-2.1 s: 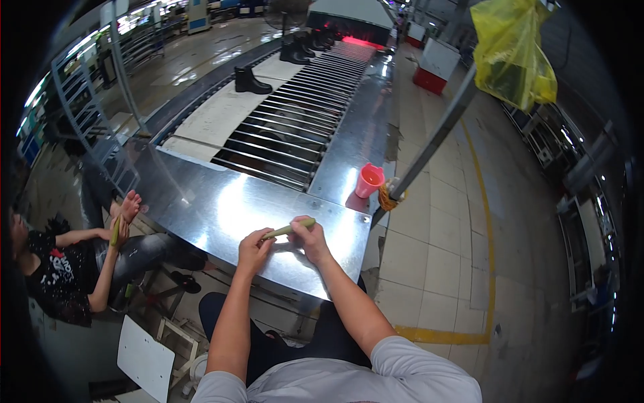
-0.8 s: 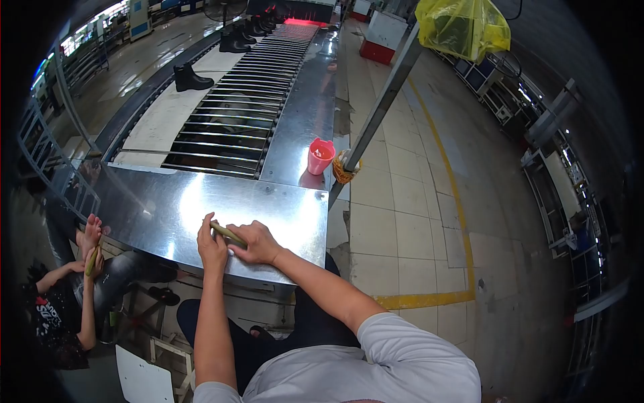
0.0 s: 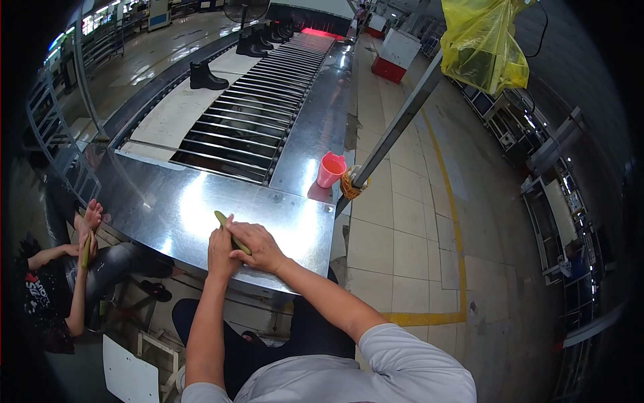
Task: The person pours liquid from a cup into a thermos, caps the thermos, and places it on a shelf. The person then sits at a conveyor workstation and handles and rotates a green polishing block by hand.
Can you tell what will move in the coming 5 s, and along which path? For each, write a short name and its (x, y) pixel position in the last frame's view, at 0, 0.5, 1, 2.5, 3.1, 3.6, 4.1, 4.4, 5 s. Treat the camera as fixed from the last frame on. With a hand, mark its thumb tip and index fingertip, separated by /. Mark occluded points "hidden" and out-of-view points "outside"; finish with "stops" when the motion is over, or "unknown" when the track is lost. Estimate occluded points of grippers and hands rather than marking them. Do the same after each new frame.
green polishing block: (232, 233) (213, 232) (217, 233) (207, 229) (224, 237) (240, 237) (222, 234) (229, 237) (238, 241)
left hand: (241, 241)/(233, 217) (224, 233)/(217, 222) (226, 232)/(220, 218) (215, 230)/(207, 218) (233, 240)/(230, 226) (252, 260)/(241, 223) (218, 240)/(221, 224) (226, 242)/(229, 231) (229, 250)/(235, 233)
right hand: (230, 257)/(229, 224) (235, 249)/(236, 218) (241, 239)/(246, 234) (242, 238)/(247, 236) (243, 240)/(244, 229) (246, 228)/(247, 217) (238, 248)/(237, 241) (240, 238)/(239, 225) (250, 236)/(246, 227)

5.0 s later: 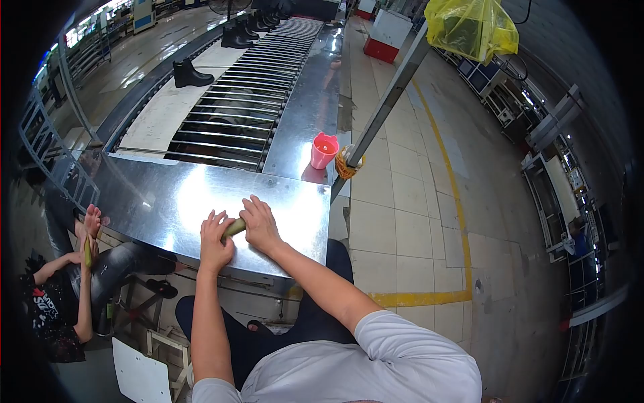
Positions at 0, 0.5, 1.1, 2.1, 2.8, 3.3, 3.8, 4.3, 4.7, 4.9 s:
green polishing block: (235, 228) (230, 230) (231, 215) (236, 221) (228, 229) (228, 226) (223, 222) (233, 216) (217, 217) (228, 225)
left hand: (227, 238)/(232, 220) (235, 236)/(231, 219) (234, 242)/(231, 224) (232, 242)/(230, 220) (227, 237)/(221, 226) (216, 235)/(221, 220) (229, 231)/(227, 211) (239, 239)/(240, 230) (212, 228)/(211, 216) (215, 223)/(213, 214)
right hand: (246, 221)/(242, 214) (236, 226)/(236, 213) (230, 238)/(226, 218) (233, 232)/(234, 213) (233, 237)/(233, 232) (236, 230)/(240, 228) (239, 218)/(241, 210) (239, 216)/(242, 203) (236, 217)/(239, 204) (232, 233)/(231, 218)

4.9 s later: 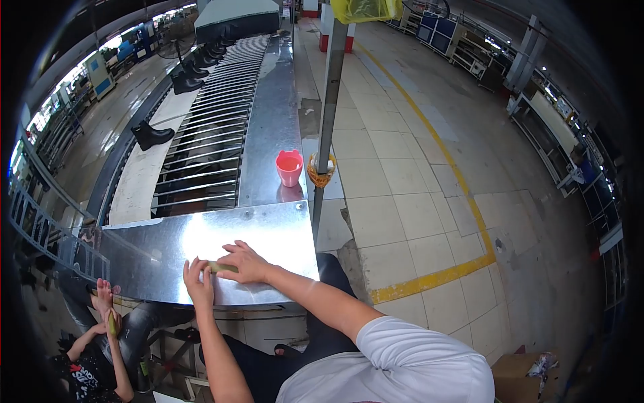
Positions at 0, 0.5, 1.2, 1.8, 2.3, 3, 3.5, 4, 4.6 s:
green polishing block: (217, 267) (209, 264) (215, 268) (218, 263) (216, 267) (218, 275) (211, 262) (203, 272) (219, 268)
left hand: (206, 268)/(202, 260) (210, 272)/(208, 261) (203, 269)/(196, 265) (223, 272)/(212, 262) (222, 276)/(218, 265) (225, 274)/(215, 265) (219, 271)/(207, 261) (210, 278)/(203, 267) (225, 279)/(217, 266)
right hand: (220, 274)/(218, 260) (222, 259)/(220, 249) (222, 265)/(223, 254) (223, 257)/(222, 243) (220, 267)/(217, 253) (220, 271)/(217, 262) (223, 279)/(224, 275) (220, 289)/(213, 278) (219, 269)/(217, 259)

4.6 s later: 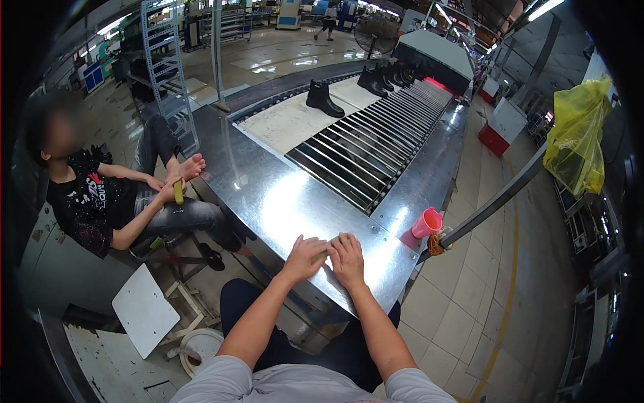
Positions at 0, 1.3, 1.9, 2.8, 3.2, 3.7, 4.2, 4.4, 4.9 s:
green polishing block: (328, 248) (337, 239) (333, 242) (340, 242) (349, 238) (355, 233) (359, 238) (351, 242) (355, 248)
right hand: (331, 249)/(334, 240) (328, 254)/(331, 242) (332, 252)/(334, 242) (336, 249)/(347, 242) (341, 246)/(354, 236) (347, 248)/(345, 241) (351, 247)/(357, 232) (344, 249)/(351, 234) (342, 245)/(356, 236)

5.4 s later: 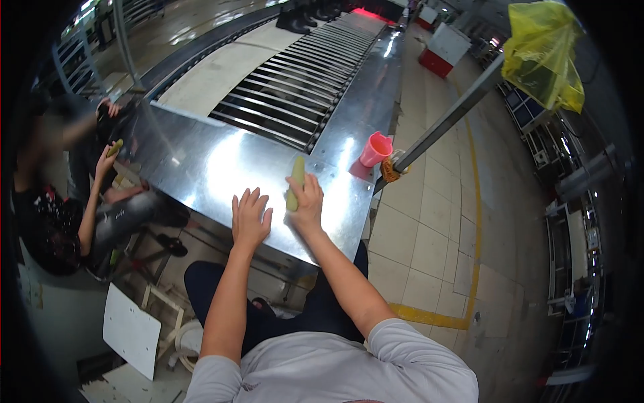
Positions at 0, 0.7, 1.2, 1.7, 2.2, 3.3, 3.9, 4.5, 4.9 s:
green polishing block: (296, 183) (293, 195) (292, 196) (306, 189) (306, 190) (298, 195) (299, 195) (298, 195) (287, 201)
right hand: (290, 195)/(288, 178) (290, 200)/(285, 184) (285, 202)/(283, 184) (292, 187)/(306, 176) (289, 191)/(307, 175) (288, 191)/(298, 178) (288, 192)/(297, 178) (289, 193)/(298, 178) (290, 198)/(292, 185)

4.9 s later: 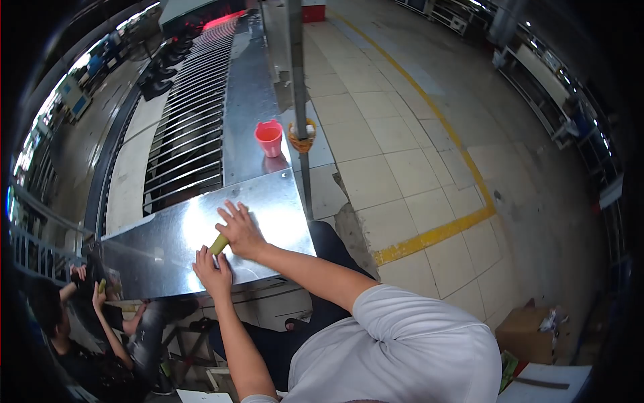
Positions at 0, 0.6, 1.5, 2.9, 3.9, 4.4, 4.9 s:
green polishing block: (223, 240) (279, 241) (335, 224) hidden (324, 237) (232, 235) (227, 237)
left hand: (219, 255)/(210, 247) (218, 254)/(212, 247) (201, 321)/(196, 326) (210, 313)/(194, 318) (209, 311)/(207, 315) (205, 323)/(205, 326) (200, 309)/(204, 319)
right hand: (225, 236)/(218, 226) (265, 243)/(269, 231) (353, 203)/(321, 211) (343, 303)/(346, 299) (313, 237)/(314, 226) (233, 251)/(222, 230) (226, 248)/(225, 229)

